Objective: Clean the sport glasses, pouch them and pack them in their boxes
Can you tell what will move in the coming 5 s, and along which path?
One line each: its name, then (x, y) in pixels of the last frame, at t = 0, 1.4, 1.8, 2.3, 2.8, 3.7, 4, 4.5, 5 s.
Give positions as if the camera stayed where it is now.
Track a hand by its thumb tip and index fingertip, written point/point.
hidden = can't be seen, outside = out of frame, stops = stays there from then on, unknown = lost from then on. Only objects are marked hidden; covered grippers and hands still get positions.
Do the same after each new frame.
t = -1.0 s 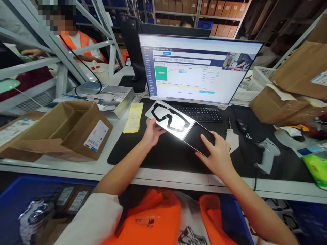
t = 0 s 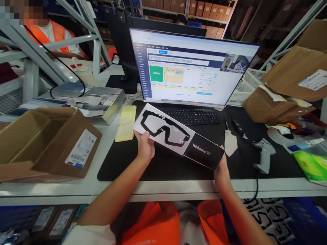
white box sleeve with glasses print: (163, 129) (184, 136) (185, 137) (185, 140) (183, 154) (179, 150) (182, 149) (183, 152) (187, 131)
grey barcode scanner: (266, 154) (264, 154) (300, 168) (262, 165) (266, 161) (271, 157) stops
left hand: (148, 131)/(142, 122) (177, 149)/(162, 124) (172, 145)/(165, 126) (174, 147)/(171, 128) (171, 167)/(175, 139) (161, 130)/(169, 134) (171, 152)/(171, 135) (171, 165)/(176, 143) (175, 151)/(168, 131)

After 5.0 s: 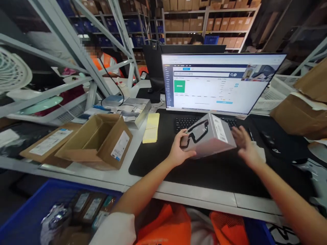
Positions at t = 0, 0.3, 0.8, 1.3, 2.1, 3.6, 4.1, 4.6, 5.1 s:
white box sleeve with glasses print: (208, 135) (214, 144) (218, 148) (224, 151) stops
stack of yellow sticker sheets: (151, 127) (151, 127) (153, 127) (151, 121) (174, 119) (175, 116) (161, 114) (152, 138) (154, 141)
small white sticker: hidden hidden hidden hidden (180, 131) (200, 128) (230, 131) (229, 138) (231, 134)
left hand: (197, 154)/(189, 136) (199, 155)/(197, 138) (158, 128)/(148, 121) (150, 112)/(156, 112) (174, 108)/(177, 103) (168, 104)/(174, 101) (159, 111)/(160, 105) (156, 125)/(154, 120) (231, 138)/(229, 139)
right hand: (237, 147)/(239, 129) (209, 163)/(215, 146) (210, 168)/(211, 161) (238, 158)/(247, 138) (178, 144)/(182, 133) (201, 130)/(201, 132) (230, 134)/(230, 134) (232, 140)/(230, 142) (236, 137)/(237, 138)

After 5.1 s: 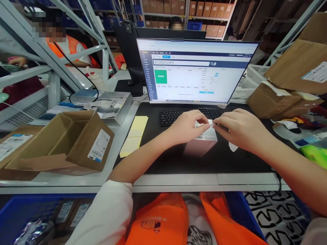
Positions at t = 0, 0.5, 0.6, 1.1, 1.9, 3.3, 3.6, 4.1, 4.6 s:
stack of yellow sticker sheets: (134, 136) (134, 136) (134, 136) (134, 136) (134, 136) (134, 136) (138, 136) (123, 126) (133, 120)
small white sticker: (210, 122) (212, 123) (212, 123) (212, 123) (222, 128) (227, 149) (221, 149) (225, 149) (165, 159)
left hand: (210, 126)/(208, 127) (210, 127)/(208, 130) (209, 128)/(208, 131) (208, 127)/(208, 131) (209, 125)/(207, 128) (157, 119)/(149, 113) (147, 137)/(134, 127) (125, 117)/(133, 121) (128, 105)/(145, 103)
right hand: (214, 125)/(216, 125) (215, 129)/(215, 128) (215, 129)/(215, 129) (215, 127)/(215, 129) (225, 127)/(225, 131) (228, 150)/(229, 151) (222, 150)/(224, 151) (225, 151)/(226, 151) (168, 157)/(168, 161)

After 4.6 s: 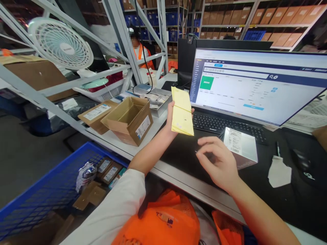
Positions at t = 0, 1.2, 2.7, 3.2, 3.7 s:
stack of yellow sticker sheets: (182, 112) (168, 105) (172, 120) (175, 111) hidden
small white sticker: (197, 152) (184, 128) hidden hidden hidden
left hand: (175, 100)/(189, 102) (181, 100)/(196, 104) (175, 118)/(166, 105) (175, 100)/(169, 101) unknown
right hand: (199, 152)/(199, 156) (188, 132)/(188, 134) (229, 192)/(225, 185) (243, 197)/(238, 192) (246, 196)/(239, 194)

